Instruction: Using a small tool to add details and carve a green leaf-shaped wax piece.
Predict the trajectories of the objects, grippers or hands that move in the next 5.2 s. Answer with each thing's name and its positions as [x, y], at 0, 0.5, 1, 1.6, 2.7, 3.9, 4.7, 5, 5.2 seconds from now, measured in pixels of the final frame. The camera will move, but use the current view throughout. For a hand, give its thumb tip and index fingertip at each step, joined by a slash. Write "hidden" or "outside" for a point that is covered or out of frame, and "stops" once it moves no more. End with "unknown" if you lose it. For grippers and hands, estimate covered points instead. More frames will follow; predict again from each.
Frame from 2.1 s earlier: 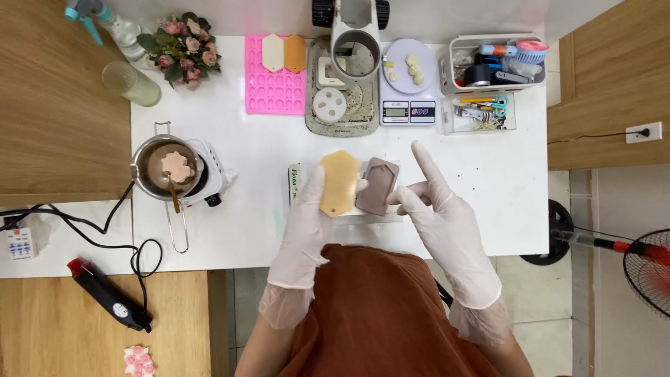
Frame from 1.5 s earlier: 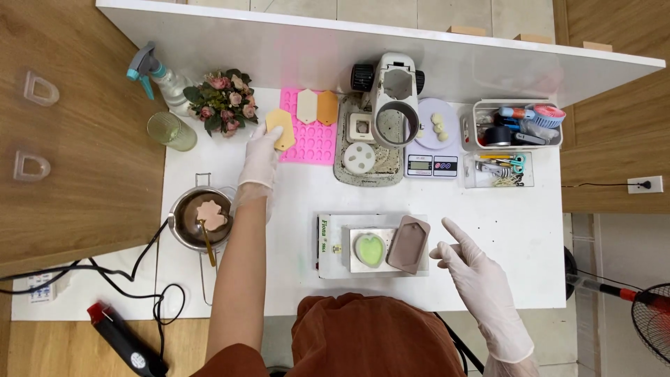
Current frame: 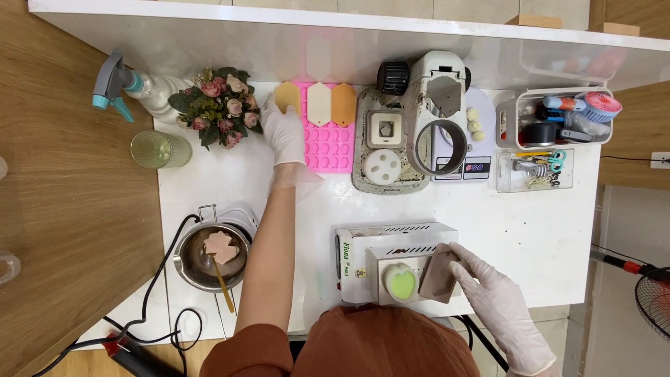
pale yellow hexagonal wax tag: [287, 101] [294, 101] [287, 94] [289, 100] [290, 99] [317, 141] stops
green leaf-shaped wax piece: [400, 283] [400, 283] [400, 283] [400, 283] [400, 283] [393, 273] [431, 317] [431, 311] [444, 314]
translucent silicone leaf mold: [399, 280] [399, 280] [399, 280] [399, 280] [399, 280] [395, 274] [432, 317] [432, 311] [446, 314]
left hand: [290, 106]/[272, 94] [284, 101]/[280, 90] [294, 99]/[278, 97] [295, 100]/[267, 91] [292, 97]/[275, 89] [409, 290]/[382, 257] [424, 301]/[421, 287] [416, 284]/[426, 282] [443, 302]/[444, 289]
right hand: [452, 265]/[450, 248] [449, 265]/[449, 247] [444, 266]/[445, 246] [443, 264]/[442, 247] [442, 264]/[443, 245] [434, 282]/[451, 252] [441, 315]/[437, 299] [449, 298]/[435, 303] [462, 290]/[446, 297]

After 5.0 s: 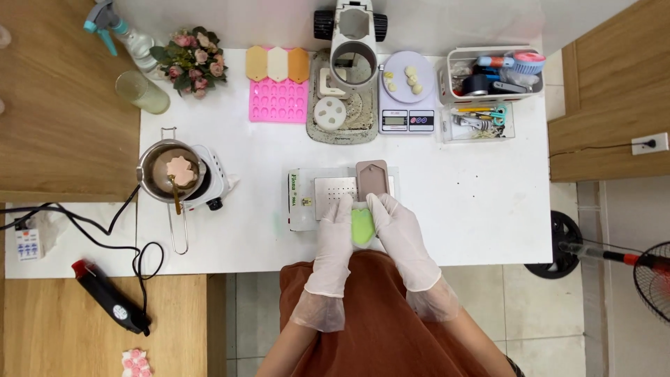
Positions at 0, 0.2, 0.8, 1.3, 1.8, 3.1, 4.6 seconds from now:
green leaf-shaped wax piece: [362, 225] [369, 219] [363, 216] [366, 217] [336, 215] [295, 243] [146, 261]
translucent silicone leaf mold: [362, 223] [369, 217] [363, 214] [366, 202] [353, 198] [368, 204] [336, 208]
left hand: [347, 198]/[361, 203] [358, 195]/[369, 198] [344, 189]/[357, 195] [344, 194]/[358, 191] [325, 185]/[358, 188] [294, 189]/[311, 195] [135, 212]/[153, 199]
right hand: [369, 198]/[361, 211] [380, 191]/[370, 203] [378, 186]/[362, 192] [378, 185]/[365, 189] [352, 200]/[364, 184] [373, 189]/[373, 185] [254, 152]/[257, 101]

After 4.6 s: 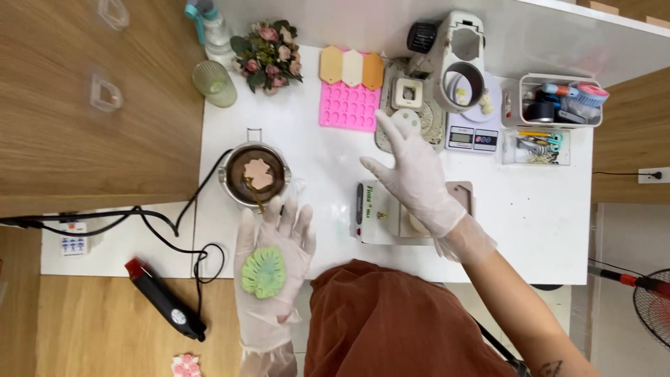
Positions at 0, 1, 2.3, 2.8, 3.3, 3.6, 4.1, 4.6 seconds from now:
mauve silicone tag mold: [460, 199] [460, 199] [460, 199] [459, 217] [471, 157] [432, 130] [453, 132] [453, 132]
green leaf-shaped wax piece: [263, 272] [239, 269] [395, 304] [397, 301] [352, 306] [358, 298] [392, 273] [425, 278]
translucent silicone leaf mold: [416, 222] [416, 222] [416, 222] [416, 222] [416, 222] [416, 222] [429, 223] [485, 163]
ribbed green candle glass: [215, 83] [244, 85] [492, 225] [497, 231] stops
left hand: [245, 217]/[271, 206] [222, 228]/[254, 217] [369, 273]/[403, 262] [372, 270]/[404, 262] [324, 277]/[356, 266] [331, 270]/[360, 257] [375, 245]/[397, 224] [417, 254]/[432, 233]
right hand: [363, 163]/[378, 111] [257, 111]/[243, 70] [478, 232]/[503, 212] [469, 223]/[478, 217] [481, 163]/[479, 169] [443, 131]/[447, 133] [426, 249]/[437, 199] [476, 170]/[489, 151]

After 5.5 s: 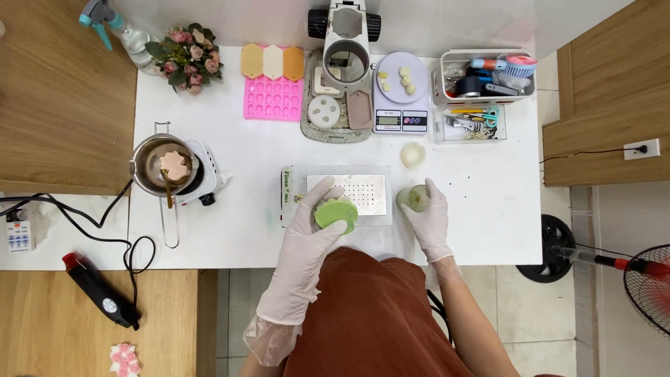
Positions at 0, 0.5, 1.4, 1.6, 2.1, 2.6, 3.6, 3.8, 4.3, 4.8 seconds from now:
green leaf-shaped wax piece: [335, 215] [297, 223] [293, 217] [291, 219] [285, 231] [302, 253] [313, 263] [315, 260] [327, 256] [328, 254]
ribbed green candle glass: [414, 199] [397, 196] [337, 197] [331, 199] stops
yellow-handled carving tool: [467, 111] [467, 111] [467, 111] [467, 111] [467, 111] [467, 111] hidden hidden [463, 131] [466, 125]
left hand: [343, 227]/[331, 183] [277, 206]/[290, 188] [280, 197]/[311, 178] [280, 194]/[320, 178] [273, 207]/[302, 189] [288, 230]/[311, 208] [299, 238]/[318, 214] [302, 236]/[320, 213] [314, 229]/[332, 210] [315, 226]/[335, 208]
right hand: [401, 207]/[429, 179] [385, 209]/[424, 162] [318, 215]/[341, 164] [370, 195]/[380, 165] [484, 119]/[483, 116] [454, 112]/[459, 115] [438, 119]/[444, 118] [463, 114]/[465, 104] [449, 141]/[456, 137] [447, 140]/[456, 124]

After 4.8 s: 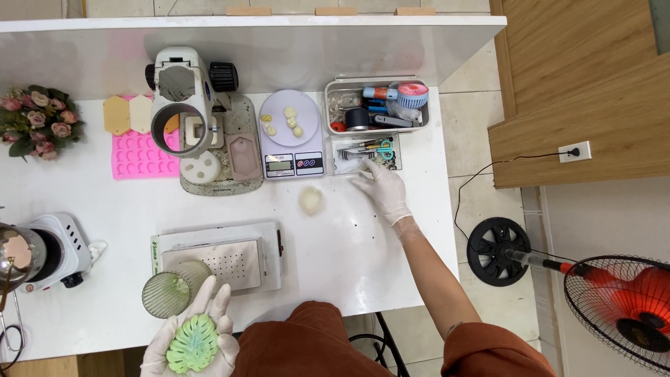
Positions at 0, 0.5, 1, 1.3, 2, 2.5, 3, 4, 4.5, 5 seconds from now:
green leaf-shaped wax piece: [193, 343] [196, 319] [135, 366] outside [154, 340] [144, 305] [160, 301] [167, 295] [171, 290] [175, 295]
yellow-handled carving tool: [366, 165] [377, 181] [442, 132] [441, 108] [409, 168] outside outside [161, 344] [147, 350] [165, 341]
left hand: [172, 318]/[212, 283] [175, 297]/[213, 270] [113, 348]/[154, 307] [113, 370]/[149, 327] [121, 326]/[164, 289] [110, 280]/[161, 250] [117, 278]/[172, 248] [127, 276]/[174, 247] [133, 270]/[179, 244] [139, 273]/[187, 248]
right hand: [353, 179]/[362, 161] [371, 180]/[373, 180] [442, 123]/[443, 119] [445, 107]/[442, 109] [415, 158]/[418, 141] [203, 342]/[192, 300] [183, 353]/[191, 335] [206, 323]/[216, 306] [194, 331]/[208, 313] [205, 324]/[216, 308]

